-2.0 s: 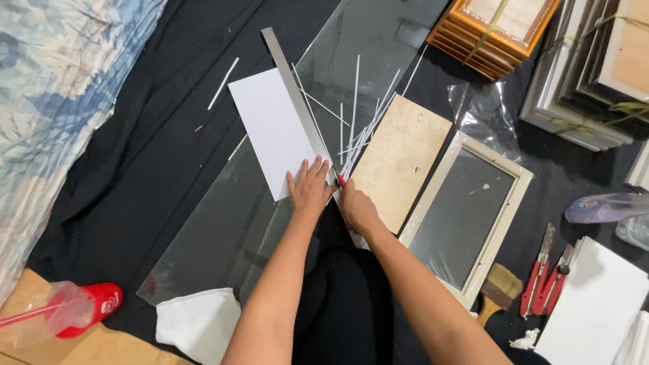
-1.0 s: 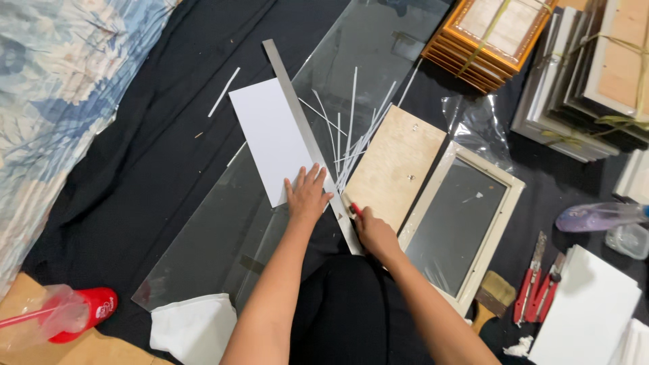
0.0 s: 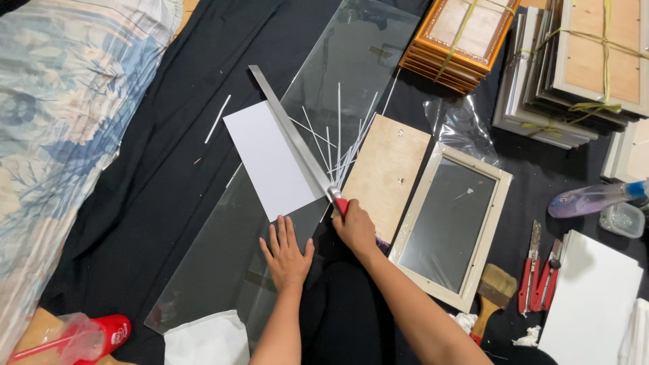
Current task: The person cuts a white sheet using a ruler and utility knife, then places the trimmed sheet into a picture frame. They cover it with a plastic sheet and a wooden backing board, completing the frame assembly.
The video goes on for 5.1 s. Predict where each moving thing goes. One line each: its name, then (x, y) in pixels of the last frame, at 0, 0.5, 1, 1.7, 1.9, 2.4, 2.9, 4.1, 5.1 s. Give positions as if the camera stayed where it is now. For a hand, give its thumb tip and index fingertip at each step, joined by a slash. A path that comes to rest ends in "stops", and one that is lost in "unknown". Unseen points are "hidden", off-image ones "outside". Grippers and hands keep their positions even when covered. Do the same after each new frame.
white paper sheet: (275, 160) (275, 160) (266, 159) (263, 162) (266, 162) (426, 189) (457, 224) stops
red utility knife: (342, 206) (346, 193) (310, 207) (308, 192) (319, 188) (472, 275) (479, 299) (521, 274) (521, 274)
left hand: (309, 239)/(288, 218) (310, 240)/(286, 219) (310, 242)/(285, 219) (308, 242)/(287, 219) (311, 243)/(287, 221) (311, 241)/(289, 220) (311, 240)/(299, 220) (312, 241)/(302, 220) (404, 257)/(386, 245)
right hand: (337, 218)/(348, 212) (341, 200)/(350, 197) (306, 210)/(312, 197) (292, 208)/(315, 196) (309, 196)/(320, 191) (460, 260)/(467, 251) (467, 285)/(473, 282) (416, 319)/(426, 320) (475, 276)/(482, 273)

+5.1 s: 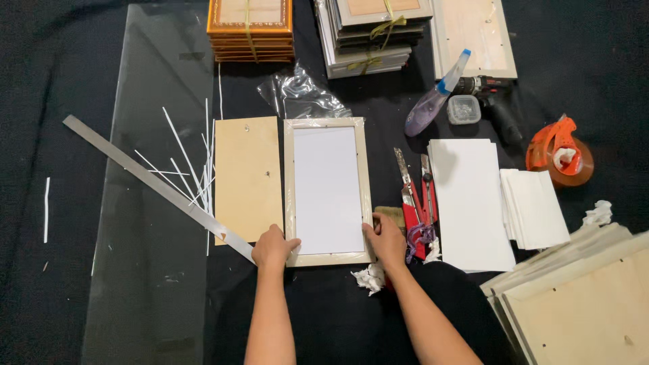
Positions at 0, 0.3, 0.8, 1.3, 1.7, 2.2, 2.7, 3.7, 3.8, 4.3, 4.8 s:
left hand: (299, 242)/(281, 239) (298, 248)/(280, 234) (299, 249)/(281, 234) (299, 251)/(283, 234) (300, 248)/(282, 234) (302, 232)/(281, 231) (303, 243)/(282, 226) (307, 254)/(285, 225) (308, 255)/(285, 225) (307, 249)/(285, 223) (308, 246)/(285, 223)
right hand: (364, 225)/(373, 218) (361, 229)/(374, 216) (359, 230)/(374, 217) (357, 230)/(375, 217) (358, 231)/(375, 218) (380, 193)/(382, 194) (346, 162)/(362, 141) (353, 248)/(362, 211) stops

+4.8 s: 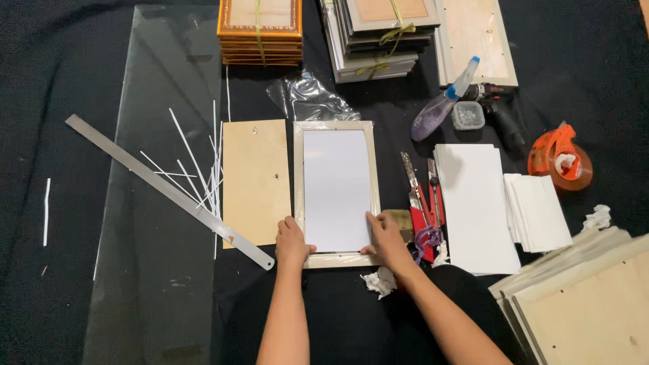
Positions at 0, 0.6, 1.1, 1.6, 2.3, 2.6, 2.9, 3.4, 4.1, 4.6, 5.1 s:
white paper sheet: (337, 191) (340, 193) (310, 222) (320, 230) (360, 202) (345, 205) (341, 192) (336, 191) stops
left hand: (316, 250)/(294, 227) (323, 234)/(291, 231) (279, 239)/(271, 231) (280, 238)/(278, 226) (264, 214)/(260, 212) (281, 219)/(275, 215) (282, 219)/(277, 215) (291, 233)/(281, 227) (310, 252)/(294, 244) (313, 240)/(291, 242) (305, 229)/(291, 244)
right hand: (360, 251)/(368, 214) (366, 196)/(370, 200) (335, 237)/(345, 236) (361, 178)/(362, 173) (373, 262)/(382, 248) (335, 261)/(337, 261) (327, 248)/(326, 250) (360, 250)/(363, 241) (366, 243)/(382, 220) (365, 121)/(364, 118) (322, 106)/(324, 102)

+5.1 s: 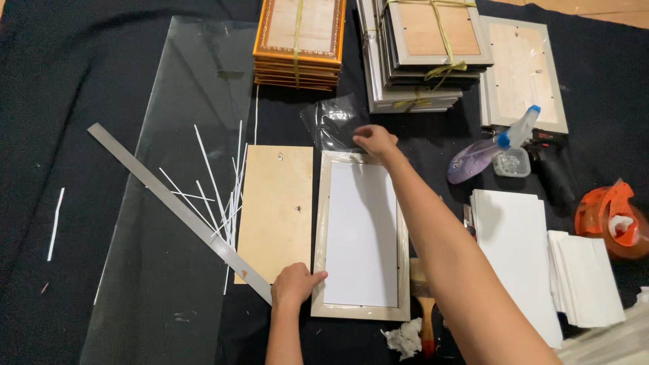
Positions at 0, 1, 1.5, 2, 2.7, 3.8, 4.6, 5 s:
clear plastic sheet: (340, 124) (365, 238) (363, 246) (366, 259) (370, 263) (363, 240) (370, 244) (370, 243)
left hand: (324, 272)/(307, 288) (310, 257)/(304, 255) (310, 258)/(305, 255) (340, 277)/(331, 257) (378, 321)/(376, 286) (389, 323)/(375, 295) stops
right hand: (353, 138)/(354, 133) (389, 263)/(385, 244) (354, 293)/(354, 292) (383, 313)/(370, 288) (374, 291)/(376, 288) (355, 182)/(358, 161) (367, 173)/(367, 156) (369, 175)/(359, 161)

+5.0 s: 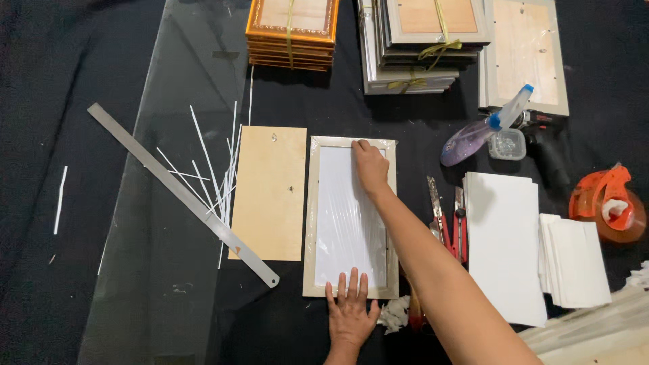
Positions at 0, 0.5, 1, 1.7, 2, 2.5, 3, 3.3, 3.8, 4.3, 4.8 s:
clear plastic sheet: (350, 219) (350, 222) (329, 229) (337, 226) (343, 221) (330, 235) stops
wooden backing board: (270, 193) (270, 193) (270, 193) (270, 193) (270, 193) (270, 193) (267, 180) (279, 177) (376, 135) (365, 144) (353, 162)
right hand: (364, 158)/(355, 143) (359, 160)/(354, 145) (356, 162)/(354, 145) (356, 151)/(352, 155) (362, 155)/(356, 144) (343, 163)/(337, 161) (281, 169)/(285, 172) (295, 174)/(301, 160) (399, 146)/(406, 143) (390, 147)/(395, 144) (380, 163)/(382, 161)

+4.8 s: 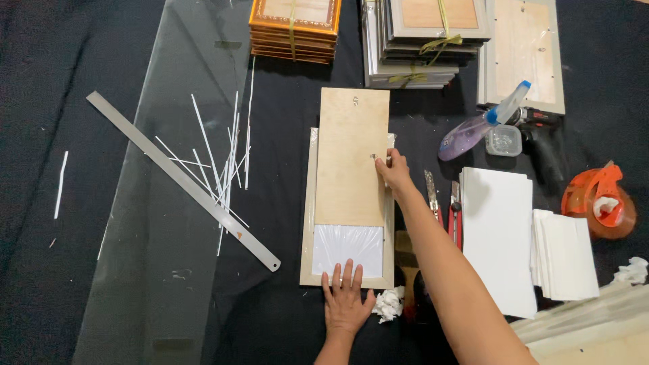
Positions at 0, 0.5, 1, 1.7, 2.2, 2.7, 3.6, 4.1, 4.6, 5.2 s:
wooden backing board: (352, 157) (355, 170) (351, 174) (352, 189) (352, 196) (351, 201) (349, 210) stops
right hand: (379, 159)/(381, 156) (380, 174)/(388, 168) (376, 179)/(385, 173) (375, 197)/(385, 189) (376, 204)/(386, 195) (372, 165)/(394, 169) (358, 160)/(356, 143) (358, 162)/(354, 143) (403, 162)/(403, 160) (377, 164)/(404, 155)

